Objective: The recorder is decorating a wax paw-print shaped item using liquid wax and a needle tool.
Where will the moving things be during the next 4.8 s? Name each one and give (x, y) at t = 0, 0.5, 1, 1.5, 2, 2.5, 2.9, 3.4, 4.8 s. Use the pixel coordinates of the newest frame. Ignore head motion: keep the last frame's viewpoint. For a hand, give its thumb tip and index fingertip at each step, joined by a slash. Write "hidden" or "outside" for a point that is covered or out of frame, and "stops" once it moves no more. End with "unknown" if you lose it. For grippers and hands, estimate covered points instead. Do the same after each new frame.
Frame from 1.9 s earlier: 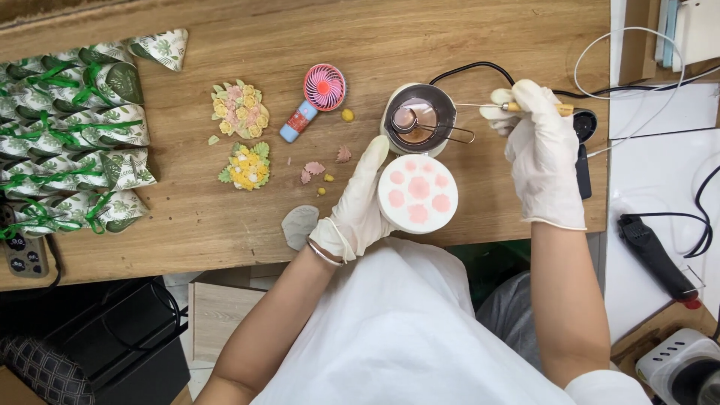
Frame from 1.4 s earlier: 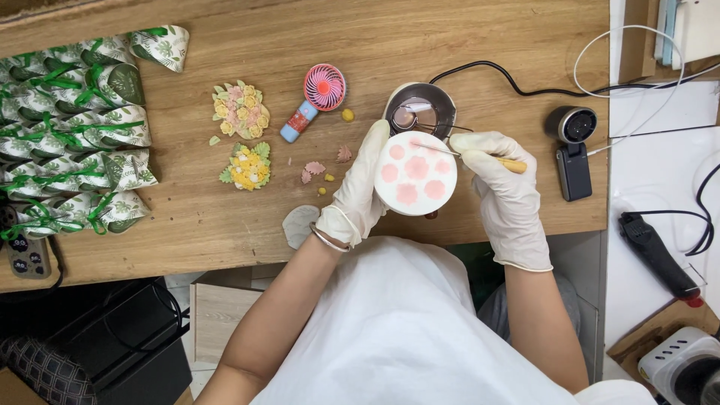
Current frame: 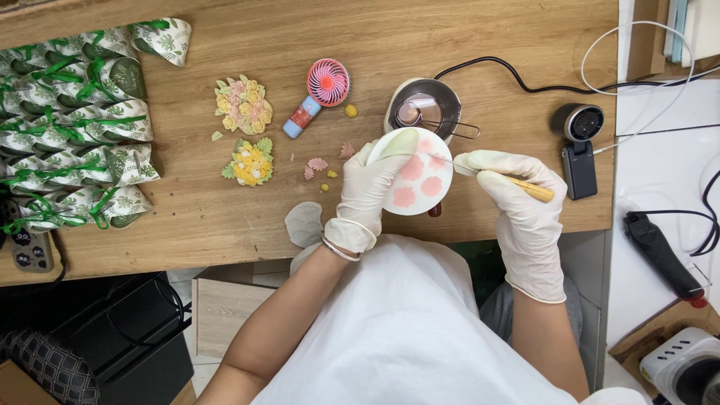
round white mold with pink flower cavities: (411, 171) (410, 176) (414, 181) (415, 185) (414, 186) (414, 188) (412, 172) stops
left hand: (407, 152)/(404, 142) (407, 155)/(403, 145) (411, 159)/(410, 147) (396, 146)/(411, 143) (393, 141)/(411, 145) (393, 142)/(412, 145) (387, 137)/(402, 132) stops

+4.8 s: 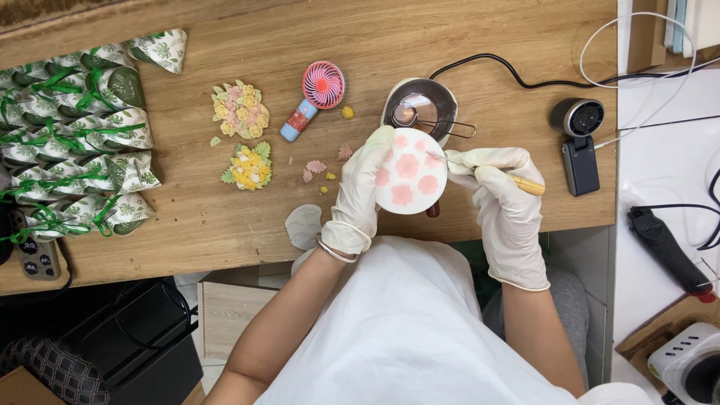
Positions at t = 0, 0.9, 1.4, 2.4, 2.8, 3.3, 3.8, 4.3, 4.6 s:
needle tool with wooden handle: (488, 173) (493, 174) (488, 174) (480, 170) (479, 168) (472, 169) (471, 165) (475, 168) (484, 160)
right hand: (485, 169)/(482, 163) (491, 170)/(491, 165) (486, 172)/(482, 164) (482, 167)/(478, 162) (483, 165)/(479, 159) (473, 164)/(470, 160) (470, 162)/(467, 156) (476, 163)/(471, 156) (487, 153)/(480, 141)

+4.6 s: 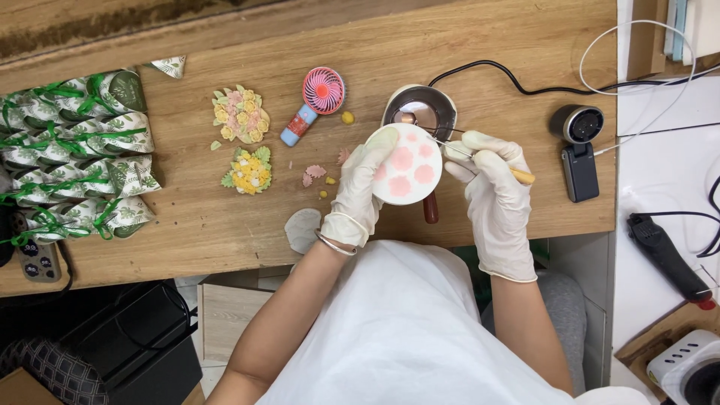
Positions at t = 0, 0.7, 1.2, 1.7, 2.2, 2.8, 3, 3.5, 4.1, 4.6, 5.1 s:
right hand: (487, 154)/(480, 142) (493, 160)/(487, 151) (493, 161)/(488, 154) (495, 161)/(490, 154) (492, 160)/(487, 155) (494, 155)/(489, 149) (494, 154)/(489, 149) (491, 154)/(486, 153) (492, 156)/(486, 155) (488, 162)/(484, 159) (497, 158)/(493, 153)

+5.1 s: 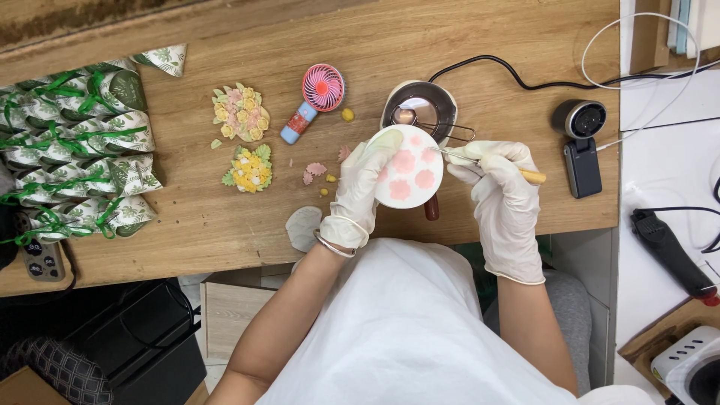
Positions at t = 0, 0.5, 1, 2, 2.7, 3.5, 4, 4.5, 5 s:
needle tool with wooden handle: (489, 164) (485, 169) (466, 173) (482, 177) stops
left hand: (388, 149)/(396, 140) (385, 146)/(392, 138) (367, 146)/(379, 134) (385, 139)/(395, 134) (387, 142)/(395, 135) (392, 146)/(398, 139) stops
right hand: (494, 158)/(490, 152) (492, 163)/(484, 153) (455, 171)/(452, 153) (481, 171)/(478, 169) (482, 170)/(477, 166) (483, 168)/(476, 166) (482, 169)/(475, 165) (486, 171)/(480, 169) (488, 171)/(481, 168)

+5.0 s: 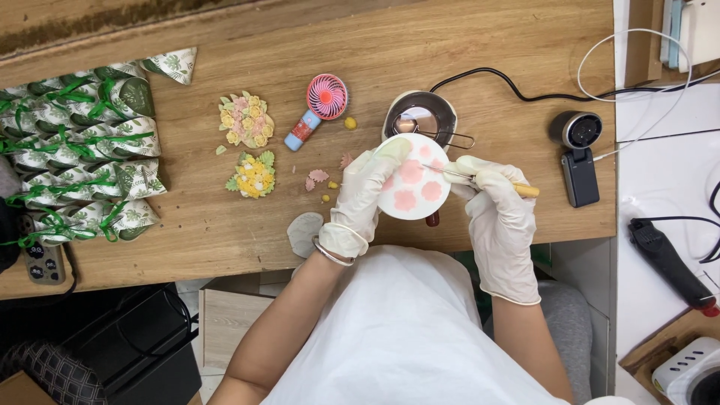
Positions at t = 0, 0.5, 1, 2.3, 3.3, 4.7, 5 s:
round white mold with pink flower cavities: (412, 177) (410, 174) (405, 159) (395, 130) (401, 134) stops
needle tool with wooden handle: (481, 179) (478, 175) (474, 161) (488, 163) (509, 157) (514, 137) (515, 138)
left hand: (399, 153)/(405, 149) (398, 147)/(407, 141) (392, 137)/(397, 132) (382, 113)/(380, 105) (390, 114)/(391, 105) (418, 153)/(398, 113) (420, 153)/(400, 116)
right hand: (491, 177)/(483, 175) (486, 173)/(478, 168) (484, 158)/(472, 155) (477, 155)/(476, 146) (525, 144)/(513, 140) (513, 128)/(499, 122) (515, 129)/(500, 123)

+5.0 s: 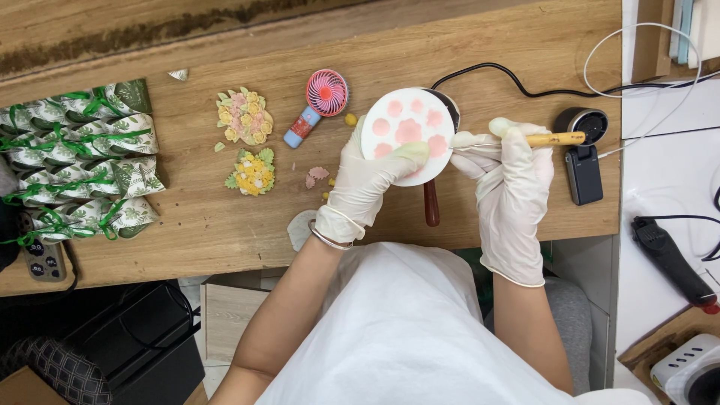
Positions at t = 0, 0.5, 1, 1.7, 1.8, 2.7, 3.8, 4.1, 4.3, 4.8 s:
needle tool with wooden handle: (516, 142) (517, 142) (519, 141) (506, 145) (493, 145) (493, 147) (487, 144) (483, 144) (481, 144) (474, 147)
left hand: (420, 156)/(401, 117) (420, 158)/(404, 117) (425, 162)/(410, 117) (417, 148)/(395, 112) (409, 139)/(389, 110) (392, 127)/(386, 107) (397, 128)/(393, 103) (400, 128)/(401, 104) (401, 127)/(403, 105) (409, 127)/(410, 101)
right hand: (517, 133)/(502, 127) (519, 132)/(503, 124) (521, 132)/(507, 124) (511, 133)/(501, 122) (501, 133)/(493, 123) (490, 136)/(479, 127) (488, 134)/(475, 124) (484, 135)/(474, 125) (481, 136)/(472, 127) (470, 135)/(468, 133)

